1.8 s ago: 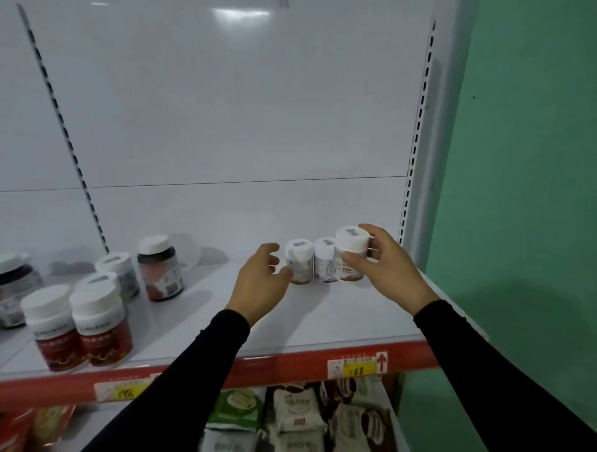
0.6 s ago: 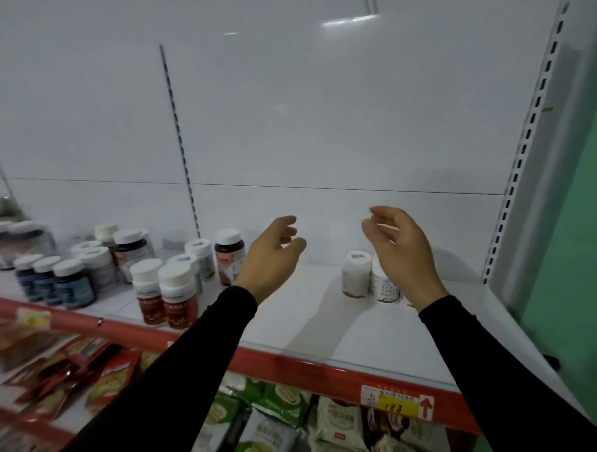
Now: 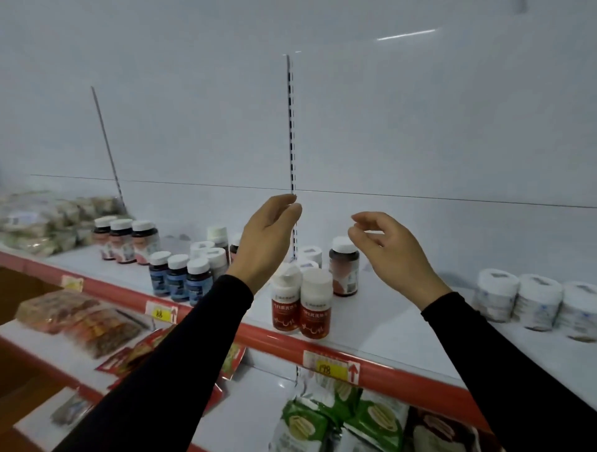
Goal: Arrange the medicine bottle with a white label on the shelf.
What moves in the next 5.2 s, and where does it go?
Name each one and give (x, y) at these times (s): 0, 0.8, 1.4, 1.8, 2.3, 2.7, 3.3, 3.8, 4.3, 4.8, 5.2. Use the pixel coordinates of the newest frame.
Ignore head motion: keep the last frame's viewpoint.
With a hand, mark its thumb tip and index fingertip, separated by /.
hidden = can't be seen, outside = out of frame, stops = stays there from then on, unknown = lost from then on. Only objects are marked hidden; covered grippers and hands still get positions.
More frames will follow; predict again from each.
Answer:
dark bottle with pink and white label: (343, 267) (347, 257) (341, 200) (310, 189) (148, 204) (28, 225) (69, 230) (92, 244) (79, 245) (93, 243) (93, 243)
left hand: (294, 205)/(297, 193) (297, 207)/(304, 206) (338, 213)/(337, 186) (307, 204)/(302, 175) (148, 226)/(138, 191) (26, 239)/(24, 212) (65, 232)/(63, 219) (82, 247)/(80, 234) (62, 229)/(67, 215) (60, 199)/(81, 189) (148, 217)/(174, 209)
right hand: (352, 228)/(352, 217) (341, 242)/(357, 233) (348, 165)/(354, 169) (303, 174)/(324, 145) (130, 193)/(158, 149) outside/(37, 179) (50, 227)/(80, 211) (89, 248)/(111, 243) (81, 247)/(104, 243) (76, 220)/(109, 209) (161, 246)/(192, 232)

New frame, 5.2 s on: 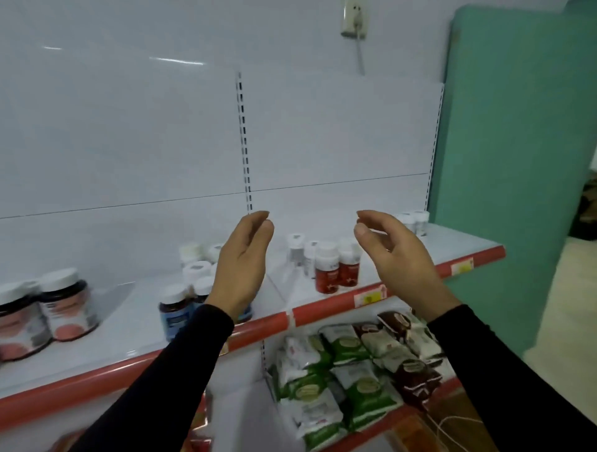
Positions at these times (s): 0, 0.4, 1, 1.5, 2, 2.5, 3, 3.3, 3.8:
small white medicine bottle: (297, 248) (297, 248) (297, 248) (310, 229) (364, 179) (383, 179) (405, 191) (411, 220) (401, 231)
left hand: (267, 222)/(271, 211) (324, 199)/(326, 199) (302, 197)/(305, 203) (309, 192)/(306, 197) (381, 183)/(366, 172) (393, 185)/(385, 177) (418, 199)/(405, 184) (428, 230)/(411, 219) (417, 237)/(401, 233)
right hand: (357, 225)/(354, 213) (402, 198)/(394, 194) (308, 215)/(300, 214) (308, 211)/(300, 210) (370, 148)/(356, 164) (391, 158)/(385, 162) (415, 178)/(408, 171) (418, 217)/(415, 202) (410, 234)/(406, 228)

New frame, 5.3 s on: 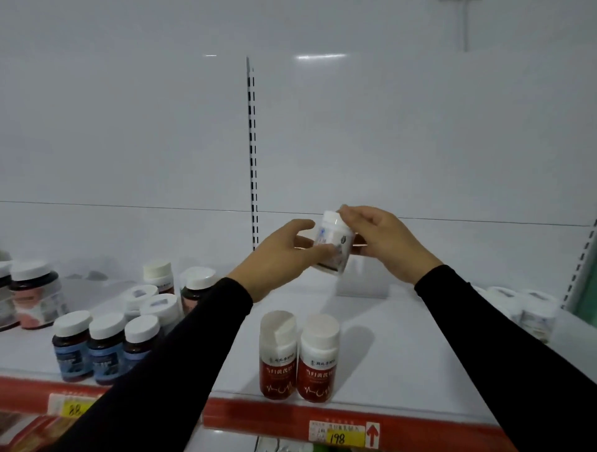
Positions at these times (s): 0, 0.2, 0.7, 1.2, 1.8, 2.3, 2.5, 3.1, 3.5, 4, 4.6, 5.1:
small white medicine bottle: (333, 243) (346, 221) (379, 217) (558, 294) (522, 332) hidden hidden hidden hidden hidden hidden hidden
dark bottle with pink and white label: (199, 290) (199, 290) (199, 290) (199, 290) (199, 290) (199, 290) (199, 290) (199, 290) (204, 282) (124, 232) (10, 245) outside
left hand: (333, 243)/(320, 221) (354, 246)/(346, 217) (394, 248)/(373, 211) (479, 307)/(459, 275) (495, 338)/(474, 317) (420, 231)/(405, 207) (284, 211)/(281, 201) (105, 228)/(120, 231) (105, 239)/(127, 237) (103, 264)/(127, 225) outside/(13, 232) outside
right hand: (341, 207)/(332, 218) (361, 182)/(348, 195) (380, 209)/(379, 189) (556, 296)/(566, 269) (520, 340)/(533, 316) (453, 226)/(453, 215) (344, 223)/(342, 211) (170, 260)/(202, 241) (187, 263)/(211, 242) (128, 199)/(140, 188) outside/(29, 193) outside

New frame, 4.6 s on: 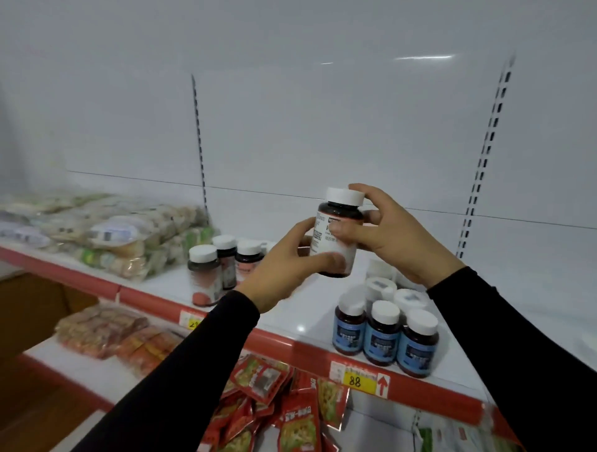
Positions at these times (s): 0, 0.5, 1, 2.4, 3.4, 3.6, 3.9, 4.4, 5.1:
dark bottle with pink and white label: (337, 233) (243, 267) (228, 283) stops
small white medicine bottle: (410, 303) (410, 303) (410, 303) (410, 303) (430, 286) (443, 255) (437, 237) (427, 228) outside
left hand: (339, 256)/(330, 221) (168, 236)/(176, 230) (179, 253)/(195, 266) (309, 215)/(332, 216) (395, 231)/(400, 244) (430, 252)/(426, 232) (449, 259)/(436, 231) (434, 247)/(424, 222) outside
right hand: (332, 228)/(344, 189) (226, 266)/(252, 227) (214, 284)/(219, 249) (391, 230)/(409, 221) (429, 255)/(430, 265) (449, 222)/(445, 235) (455, 202)/(442, 206) (443, 214)/(436, 199) outside

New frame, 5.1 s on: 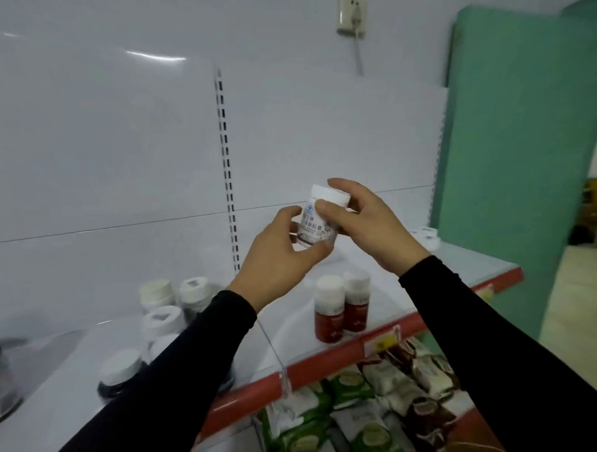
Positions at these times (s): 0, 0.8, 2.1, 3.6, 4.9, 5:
small white medicine bottle: (322, 217) (460, 236) hidden hidden hidden hidden
small white medicine bottle: (164, 325) (164, 325) (164, 325) (168, 324) (153, 262) (167, 253)
small white medicine bottle: (197, 295) hidden hidden (205, 295) (215, 240) (232, 233)
left hand: (332, 238)/(307, 204) (418, 234)/(399, 236) (343, 181)/(335, 185) (186, 317)/(161, 327) (135, 228)/(146, 242) (149, 220)/(162, 231)
right hand: (319, 201)/(326, 180) (461, 238)/(458, 221) (379, 194)/(368, 186) (197, 287)/(205, 264) (218, 219)/(212, 220) (236, 214)/(231, 213)

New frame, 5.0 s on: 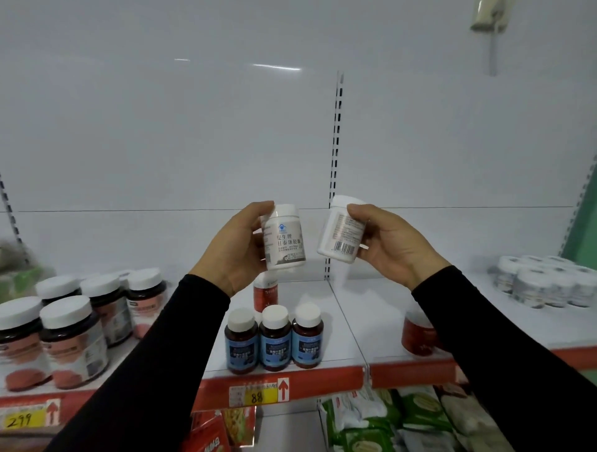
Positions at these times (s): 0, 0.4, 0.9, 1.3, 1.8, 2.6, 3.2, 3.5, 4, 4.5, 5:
small white medicine bottle: (283, 237) (465, 237) outside (585, 304) (578, 303) hidden hidden hidden hidden hidden hidden
small white medicine bottle: (342, 228) (540, 243) outside outside outside hidden hidden hidden hidden hidden hidden
white bottle with red label: (266, 292) (266, 292) (266, 292) (266, 292) (266, 292) (266, 292) (266, 292) (266, 292) (264, 266) (254, 233) (407, 245)
left hand: (276, 207)/(282, 218) (445, 204)/(451, 217) outside/(589, 267) (593, 290)/(564, 287) (582, 288)/(559, 285) (532, 243)/(485, 231) (222, 254)/(232, 245) (222, 246)/(233, 247) (228, 253)/(230, 249) (257, 244)/(252, 227) (375, 246)/(370, 233)
right hand: (346, 212)/(340, 211) (542, 224)/(532, 213) outside outside outside (578, 222)/(541, 218) (316, 227)/(310, 227) (266, 245)/(269, 235) (255, 253)/(255, 238) (250, 208)/(262, 195) (404, 234)/(413, 218)

